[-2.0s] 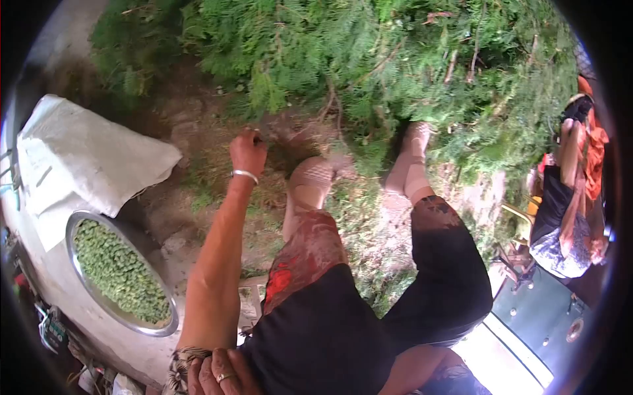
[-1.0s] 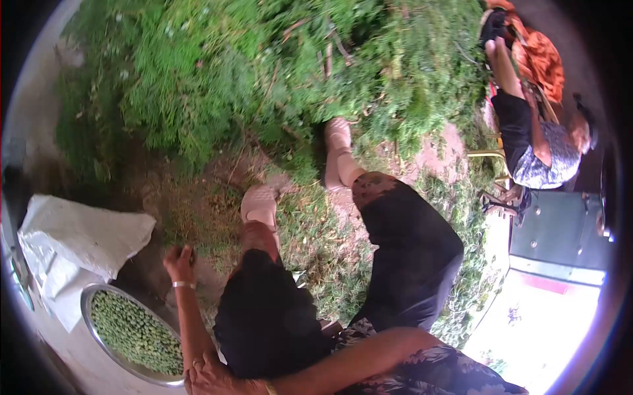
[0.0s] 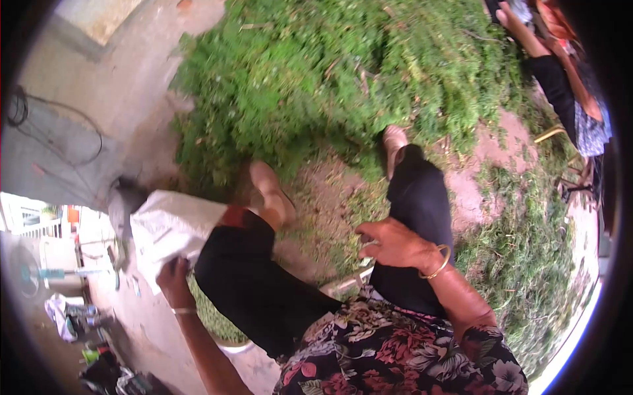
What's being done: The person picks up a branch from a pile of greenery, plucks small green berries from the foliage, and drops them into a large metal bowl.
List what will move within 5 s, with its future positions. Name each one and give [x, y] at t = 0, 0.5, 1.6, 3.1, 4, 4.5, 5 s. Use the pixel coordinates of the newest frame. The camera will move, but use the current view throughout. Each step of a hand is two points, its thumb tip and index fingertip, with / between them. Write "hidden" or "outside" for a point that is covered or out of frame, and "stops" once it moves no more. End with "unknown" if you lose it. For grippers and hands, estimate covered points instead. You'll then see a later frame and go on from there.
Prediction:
clump of loose leaf scraps: hidden [294, 223] [315, 228] [394, 226] [398, 236] [398, 236] [438, 238]
left hand: [182, 258]/[183, 256] [286, 218]/[281, 223] [336, 244]/[331, 246] [406, 250]/[404, 231] [377, 196]/[363, 183] [385, 246]/[381, 233] [293, 226]/[289, 223]
right hand: [364, 252]/[360, 232] [346, 187]/[345, 168] [356, 176]/[361, 156] [368, 178]/[365, 156] [376, 174]/[380, 152] [388, 148]/[390, 133] [394, 267]/[402, 248]

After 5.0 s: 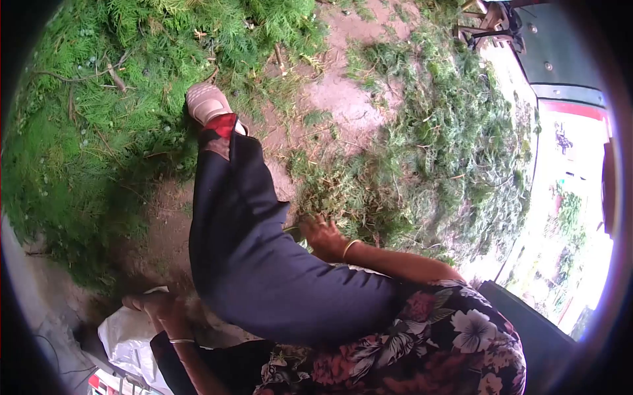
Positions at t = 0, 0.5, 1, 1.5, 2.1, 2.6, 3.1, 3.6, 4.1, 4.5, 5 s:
clump of loose leaf scraps: [338, 195] [363, 202] [418, 196] hidden hidden hidden hidden hidden hidden hidden hidden
left hand: [182, 299]/[178, 296] [194, 294]/[188, 286] [206, 288]/[201, 280] [235, 307]/[220, 294] [252, 323]/[241, 316] [260, 330]/[249, 326] [254, 339]/[236, 335] [194, 342]/[170, 336] [186, 354]/[166, 348] [192, 345]/[166, 343] [182, 338]/[170, 331]
right hand: [308, 253]/[303, 224] [383, 224]/[370, 211] [317, 194]/[300, 179] [388, 220]/[393, 204] [341, 253]/[341, 235] [344, 246]/[339, 229] [364, 237]/[357, 223] [355, 269]/[354, 250] [276, 362]/[260, 353] [277, 334]/[273, 325] [275, 337]/[268, 327]

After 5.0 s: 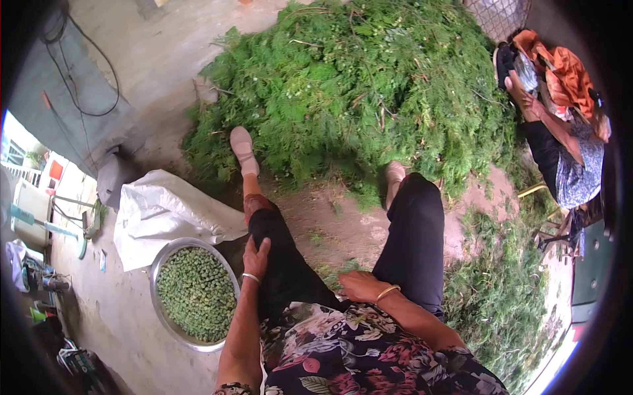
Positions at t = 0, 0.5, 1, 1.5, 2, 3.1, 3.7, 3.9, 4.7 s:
left hand: [267, 241]/[252, 233] [254, 252]/[272, 253] [266, 268]/[255, 253] [272, 234]/[249, 235] [276, 237]/[251, 232] [220, 196]/[192, 196] [275, 236]/[260, 220] [217, 202]/[192, 202] [240, 203]/[218, 198]

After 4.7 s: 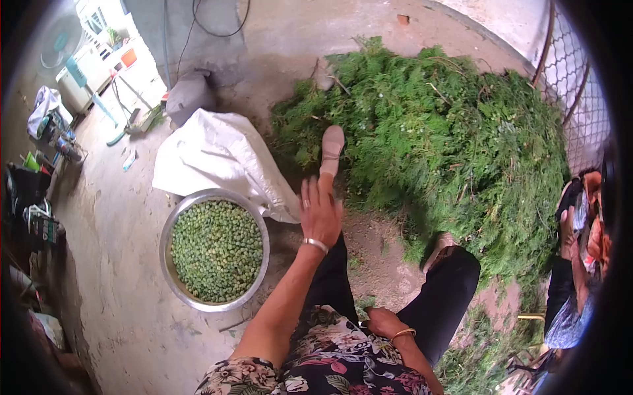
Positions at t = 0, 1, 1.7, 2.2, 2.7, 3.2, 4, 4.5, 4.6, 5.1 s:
small bushy cypress sprig: hidden hidden hidden hidden hidden [313, 134] [318, 138] [350, 222] [373, 243] [389, 240]
left hand: [338, 201]/[321, 184] [339, 234]/[333, 221] [345, 243]/[342, 227] [346, 226]/[336, 204] [304, 172]/[289, 166] [318, 168]/[309, 161] [319, 163]/[316, 151] [353, 247]/[358, 245] [363, 264]/[374, 260] [376, 238]/[375, 231]
right hand: [367, 322]/[368, 315] [369, 322]/[369, 317] [370, 319]/[370, 313] [370, 321]/[371, 315] [367, 320]/[370, 311] [409, 221]/[412, 208] [455, 247]/[453, 245] [455, 248]/[454, 245] [458, 248]/[456, 244] [431, 240]/[430, 226]

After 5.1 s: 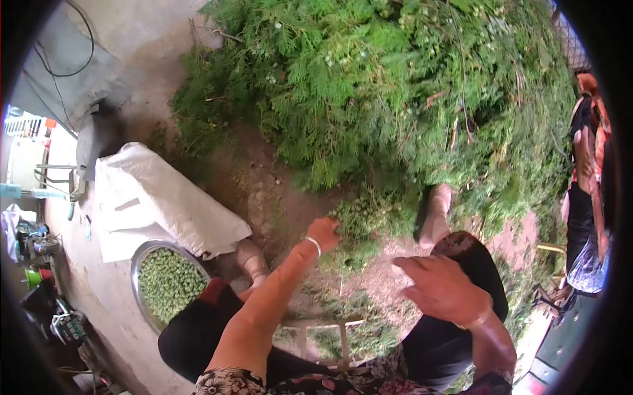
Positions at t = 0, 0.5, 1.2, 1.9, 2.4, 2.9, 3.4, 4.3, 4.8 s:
cypress branch with a long thin stem: [462, 74] [462, 74] [462, 74] [462, 74] [462, 74] [466, 50] [312, 136] hidden hidden
large forked cypress branch: hidden [506, 85] [506, 85] [506, 85] [506, 85] [506, 85] [506, 85] [506, 85] [507, 108]
left hand: [341, 237]/[338, 224] [361, 150]/[344, 127] [367, 112]/[365, 106] [365, 140]/[351, 113] [474, 92]/[485, 64] [468, 94]/[463, 94] [314, 212]/[327, 198] [508, 117]/[520, 105] [497, 116]/[497, 112]
right hand: [408, 289]/[406, 260] [403, 281]/[403, 267] [410, 277]/[408, 263] [405, 282]/[402, 266] [408, 286]/[410, 276] [415, 283]/[417, 274] [398, 278]/[396, 271] [466, 300]/[470, 285] [462, 302]/[465, 289]

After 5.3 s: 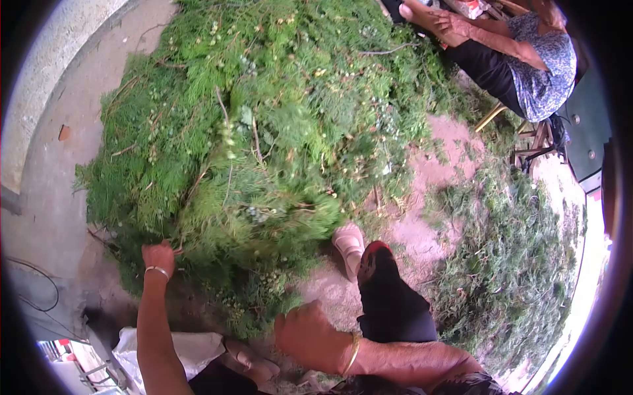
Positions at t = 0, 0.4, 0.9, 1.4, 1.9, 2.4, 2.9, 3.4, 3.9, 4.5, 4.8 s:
large forked cypress branch: [242, 202] [245, 234] [240, 214] [240, 214] hidden hidden hidden hidden hidden hidden hidden
fan-shaped cypress sprig with pale berries: hidden hidden [216, 185] [184, 247] [199, 269] [184, 273] [173, 286] [175, 290] [183, 288] [170, 297] [171, 298]
left hand: [170, 253]/[163, 248] [204, 323]/[201, 317] [215, 225]/[200, 206] [187, 290]/[183, 294] [211, 330]/[199, 328] [171, 319]/[161, 314] [176, 327]/[166, 325] [160, 324]/[166, 324] [147, 335]/[149, 330] [147, 332]/[156, 322] [165, 332]/[168, 324]
right hand: [295, 335]/[292, 324] [299, 313]/[295, 303] [288, 316]/[281, 305] [214, 318]/[229, 302] [199, 298]/[206, 299] [201, 316]/[212, 323] [200, 329]/[194, 325] [200, 326]/[196, 324] [201, 332]/[202, 335] [212, 331]/[215, 330] [206, 336]/[208, 334]

